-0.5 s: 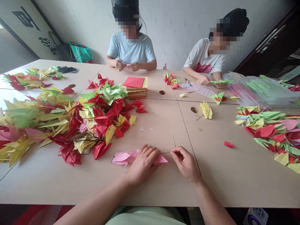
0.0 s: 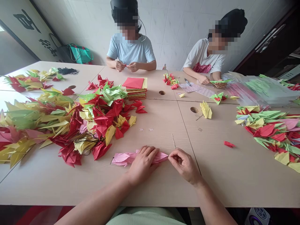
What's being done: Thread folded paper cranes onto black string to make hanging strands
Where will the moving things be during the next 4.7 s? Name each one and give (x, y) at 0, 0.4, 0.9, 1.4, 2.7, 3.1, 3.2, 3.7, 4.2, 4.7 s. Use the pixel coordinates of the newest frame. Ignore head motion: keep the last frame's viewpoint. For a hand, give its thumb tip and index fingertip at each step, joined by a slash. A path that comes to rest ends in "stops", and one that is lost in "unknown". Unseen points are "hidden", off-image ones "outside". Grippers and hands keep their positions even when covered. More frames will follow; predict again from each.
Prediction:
strand of pink paper cranes on black string: (140, 159) (140, 159) (140, 158) (141, 159) (140, 159) (140, 159) (142, 158) (146, 158) (147, 160) (145, 160)
left hand: (158, 163)/(161, 151) (161, 164)/(161, 152) (160, 165)/(162, 149) (145, 166)/(149, 152) unknown
right hand: (170, 157)/(171, 162) (167, 156)/(170, 159) (166, 158)/(168, 164) (164, 159)/(166, 164) (155, 164)/(156, 151) (156, 165)/(156, 151) (155, 165)/(156, 151) (160, 161)/(156, 151) (161, 162)/(155, 152) (154, 167)/(155, 153)

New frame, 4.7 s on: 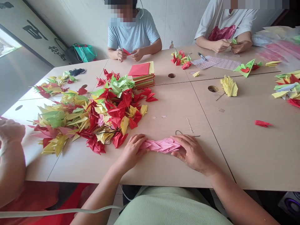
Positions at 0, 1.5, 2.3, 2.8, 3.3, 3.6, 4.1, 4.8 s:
strand of pink paper cranes on black string: (160, 146) (166, 148) stops
left hand: (148, 148)/(149, 139) (154, 147)/(158, 142) (152, 158)/(161, 144) (148, 156)/(157, 138) (151, 150)/(153, 134) (154, 150)/(161, 140) (156, 150)/(164, 143) (157, 152)/(165, 142)
right hand: (171, 152)/(170, 138) (176, 154)/(168, 143) (175, 149)/(169, 140) (176, 148)/(168, 142) (175, 148)/(168, 142) (174, 148)/(166, 143) stops

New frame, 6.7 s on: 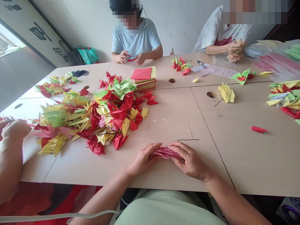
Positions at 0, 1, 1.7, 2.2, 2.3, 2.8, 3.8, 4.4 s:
left hand: (158, 156)/(162, 144) (159, 156)/(163, 146) (159, 154)/(161, 147) (165, 165)/(163, 141) (164, 163)/(163, 141) (162, 161)/(163, 142) (157, 159)/(159, 141) (155, 158)/(157, 140)
right hand: (174, 155)/(167, 148) (174, 153)/(167, 150) (169, 163)/(167, 144) (172, 158)/(169, 142) (173, 157)/(169, 142) stops

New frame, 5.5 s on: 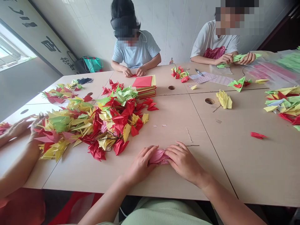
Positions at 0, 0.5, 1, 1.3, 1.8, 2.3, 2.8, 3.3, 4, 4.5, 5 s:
left hand: (156, 163)/(158, 146) (155, 163)/(159, 146) (156, 164)/(159, 146) (156, 162)/(159, 146) (158, 162)/(161, 147) (159, 165)/(160, 147) (159, 163)/(161, 148) (159, 162)/(160, 147) (156, 161)/(159, 148) (157, 161)/(157, 153) (157, 160)/(154, 155)
right hand: (168, 157)/(163, 156) (171, 154)/(166, 156) (171, 157)/(166, 153) (173, 156)/(167, 154) (169, 161)/(165, 150) (169, 159)/(166, 153) (170, 157)/(166, 154) (173, 154)/(169, 154) (173, 154)/(171, 155) stops

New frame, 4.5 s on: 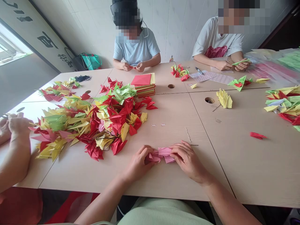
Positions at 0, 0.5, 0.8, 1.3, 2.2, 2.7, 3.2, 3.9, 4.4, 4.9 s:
left hand: (155, 161)/(156, 153) (155, 160)/(152, 156) (157, 161)/(156, 155) (158, 162)/(161, 150) (157, 162)/(159, 150) (157, 162)/(160, 151) (157, 162)/(160, 151) (157, 161)/(159, 150) (159, 163)/(163, 152) (159, 162)/(163, 152)
right hand: (172, 154)/(171, 156) (172, 154)/(170, 156) (170, 157)/(168, 160) (168, 161)/(164, 155) (176, 161)/(170, 152) (172, 161)/(169, 154) (171, 163)/(168, 155) (173, 160)/(171, 154) (170, 162)/(166, 155) (171, 162)/(167, 153)

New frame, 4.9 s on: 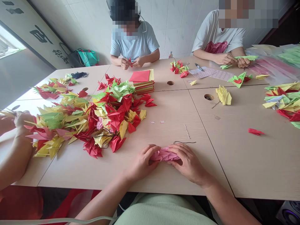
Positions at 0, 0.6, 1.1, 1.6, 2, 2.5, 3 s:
left hand: (158, 159)/(162, 149) (160, 162)/(164, 148) (162, 163)/(165, 150) (158, 160)/(159, 145) (153, 159)/(155, 149) (153, 160)/(155, 160) (156, 160)/(162, 154)
right hand: (169, 159)/(166, 150) (174, 160)/(170, 148) (177, 156)/(169, 150) (173, 159)/(171, 148) (174, 155)/(172, 149) (177, 158)/(173, 160) (173, 162)/(168, 150)

